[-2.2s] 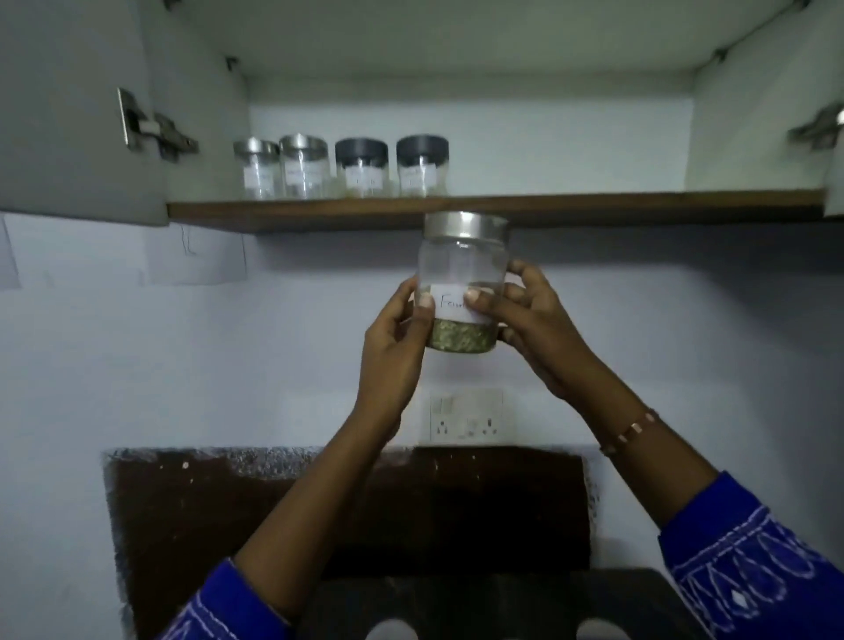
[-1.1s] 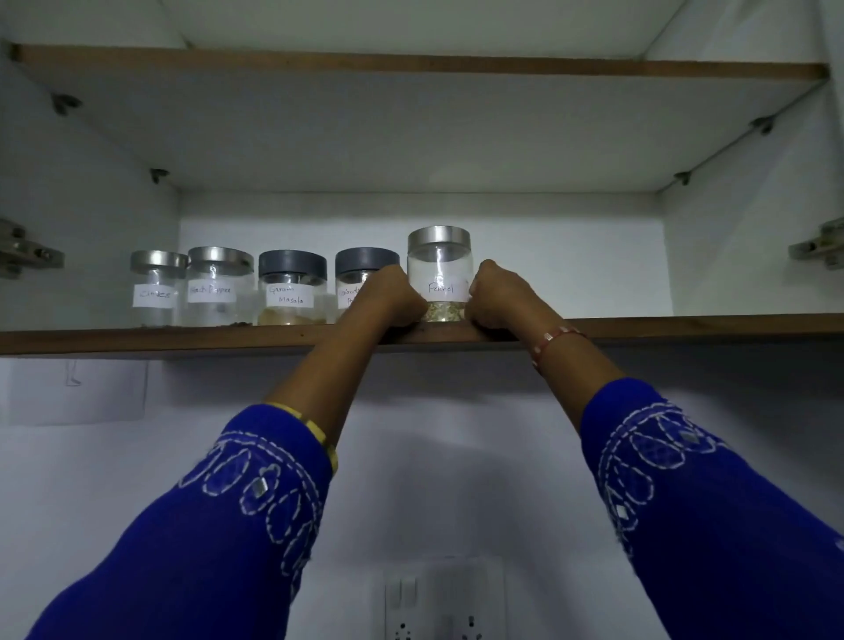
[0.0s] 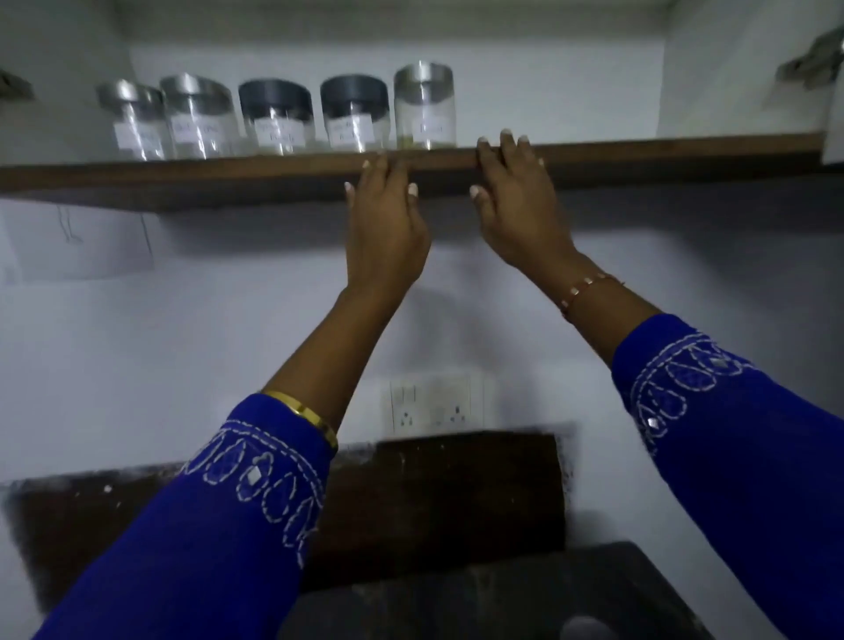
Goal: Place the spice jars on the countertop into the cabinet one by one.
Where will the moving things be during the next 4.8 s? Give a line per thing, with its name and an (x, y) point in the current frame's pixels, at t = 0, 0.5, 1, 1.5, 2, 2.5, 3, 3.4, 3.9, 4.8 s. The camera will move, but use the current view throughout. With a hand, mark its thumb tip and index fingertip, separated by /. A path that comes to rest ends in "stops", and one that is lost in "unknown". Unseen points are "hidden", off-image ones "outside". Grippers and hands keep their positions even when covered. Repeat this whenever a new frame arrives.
slim steel-lidded cinnamon jar: (587, 629) (587, 629) outside outside (584, 639) (491, 545) (469, 248) (510, 41) (511, 87) (507, 93)
left hand: (405, 183)/(405, 160) (506, 500)/(514, 466) outside outside (530, 632)/outside (458, 573)/(440, 522) (437, 277)/(413, 243) (485, 51)/(451, 21) (510, 105)/(488, 88) (500, 151)/(506, 136)
right hand: (476, 185)/(488, 139) (560, 512)/(568, 459) outside/(615, 635) outside/(614, 638) (622, 616)/(603, 589) (498, 553)/(484, 531) (479, 258)/(484, 242) (515, 33)/(542, 36) (513, 92)/(537, 91) (551, 126)/(545, 141)

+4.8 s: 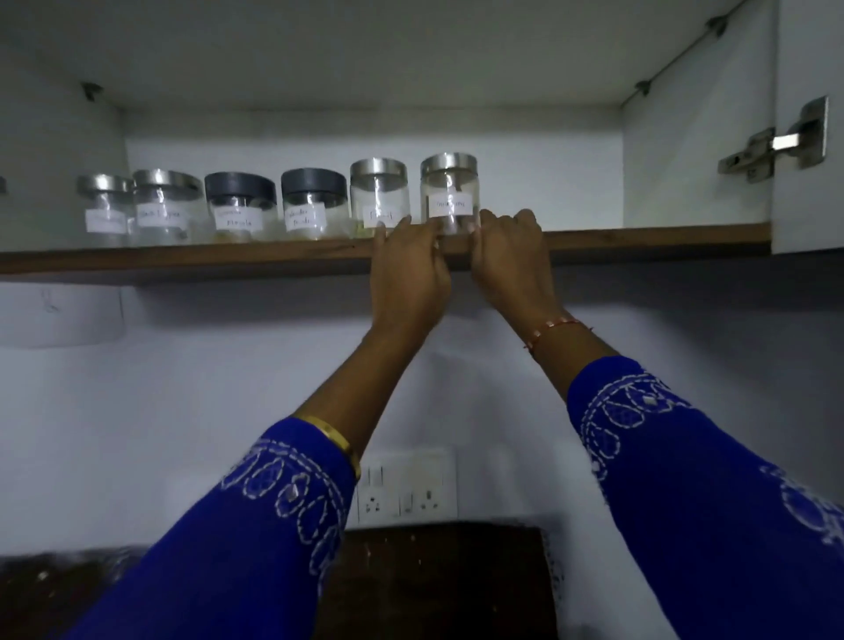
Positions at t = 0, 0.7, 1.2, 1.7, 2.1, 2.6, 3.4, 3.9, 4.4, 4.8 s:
red chili powder jar: outside outside outside outside outside outside (537, 262) (552, 162) (534, 188) (539, 188)
left hand: (429, 243)/(440, 227) outside/(426, 612) outside outside outside outside (497, 299)/(464, 262) (526, 184)/(501, 156) (516, 224)/(506, 224) (521, 214)/(508, 228)
right hand: (481, 220)/(485, 231) outside outside outside outside outside (531, 278)/(534, 234) (541, 170)/(549, 143) (550, 211)/(554, 203) (542, 215)/(547, 214)

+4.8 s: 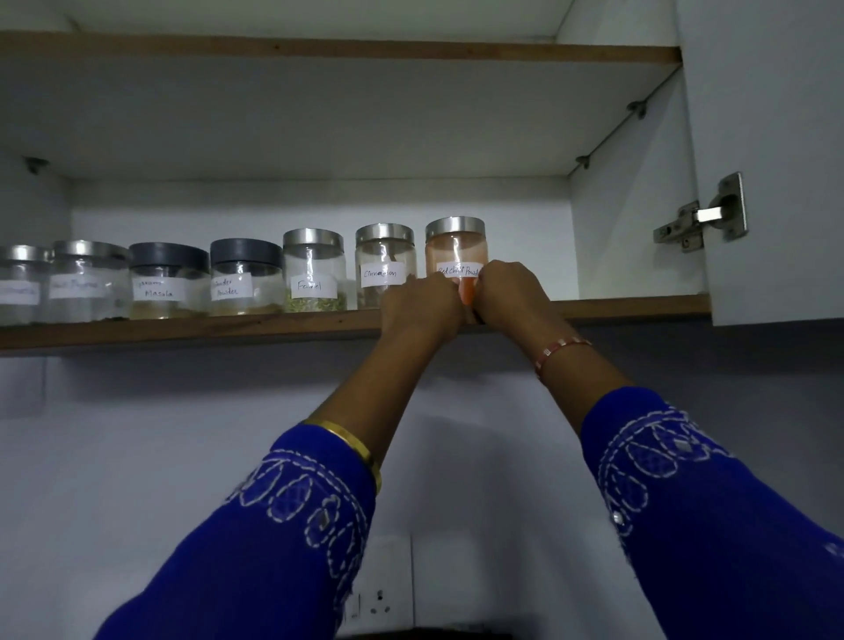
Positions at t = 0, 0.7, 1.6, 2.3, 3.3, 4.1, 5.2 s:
wide steel-lidded cinnamon stick jar: outside outside outside outside outside (580, 213) (538, 257)
left hand: (448, 285)/(439, 298) outside/(310, 579) outside outside outside (550, 239)/(528, 209) (519, 283)/(510, 291)
right hand: (472, 286)/(481, 284) outside/(360, 573) outside outside outside (590, 225)/(614, 187) (547, 274)/(572, 271)

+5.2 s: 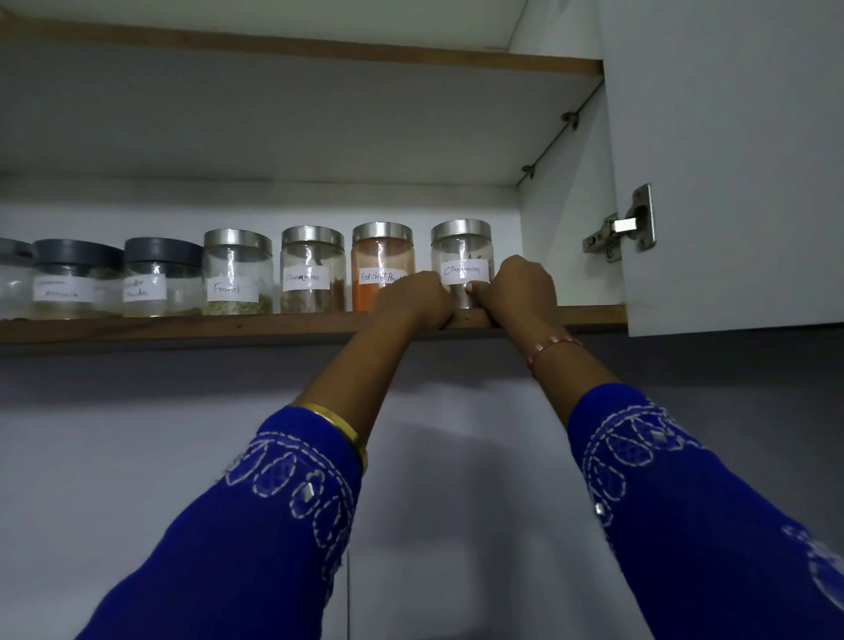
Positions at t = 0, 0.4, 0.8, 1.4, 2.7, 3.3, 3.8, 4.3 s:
gray-lidded black pepper jar with spoon: outside outside outside outside outside outside (378, 444) (530, 224)
left hand: (441, 289)/(437, 298) (402, 354)/(401, 311) outside/(158, 614) outside outside outside (308, 524)/(301, 450) (508, 257)/(487, 231)
right hand: (470, 281)/(498, 279) (478, 365)/(490, 318) outside/(330, 593) outside outside outside (376, 480)/(424, 406) (533, 229)/(576, 211)

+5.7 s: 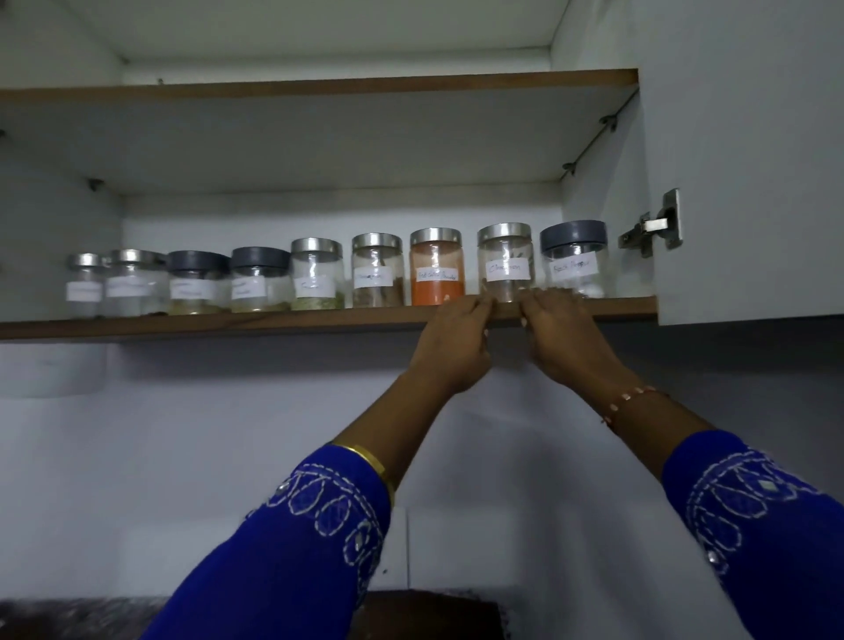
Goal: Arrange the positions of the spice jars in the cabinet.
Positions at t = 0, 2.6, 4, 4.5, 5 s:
small steel-lidded cloves jar: (86, 285) (94, 288) (110, 292) stops
small steel-lidded pepper jar: (136, 282) (155, 290) (165, 289) stops
gray-lidded coriander powder jar: (260, 280) (260, 280) (253, 286) (275, 288) (291, 290)
left hand: (482, 336)/(492, 298) (86, 322)/(84, 324) (188, 314)/(190, 326) unknown
right hand: (533, 323)/(526, 293) (145, 326)/(169, 321) (253, 309)/(265, 317) unknown

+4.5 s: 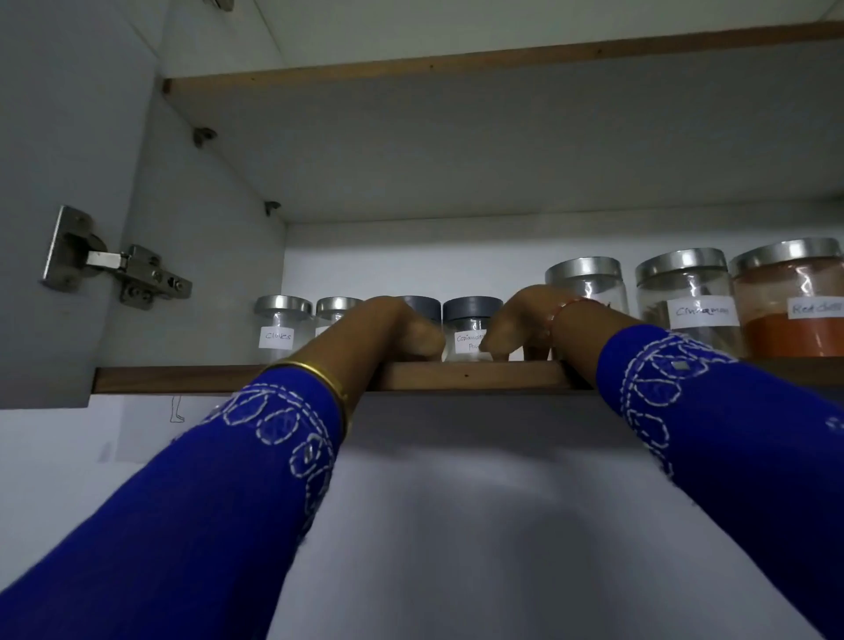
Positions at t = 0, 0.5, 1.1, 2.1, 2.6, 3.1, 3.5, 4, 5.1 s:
steel-lidded fennel jar: (587, 286) (587, 286) (587, 286) (588, 304) (588, 312) (573, 317) (584, 320) stops
slim steel-lidded cinnamon jar: (691, 303) (691, 303) (691, 303) (668, 312) (606, 317) (637, 323) (656, 317) stops

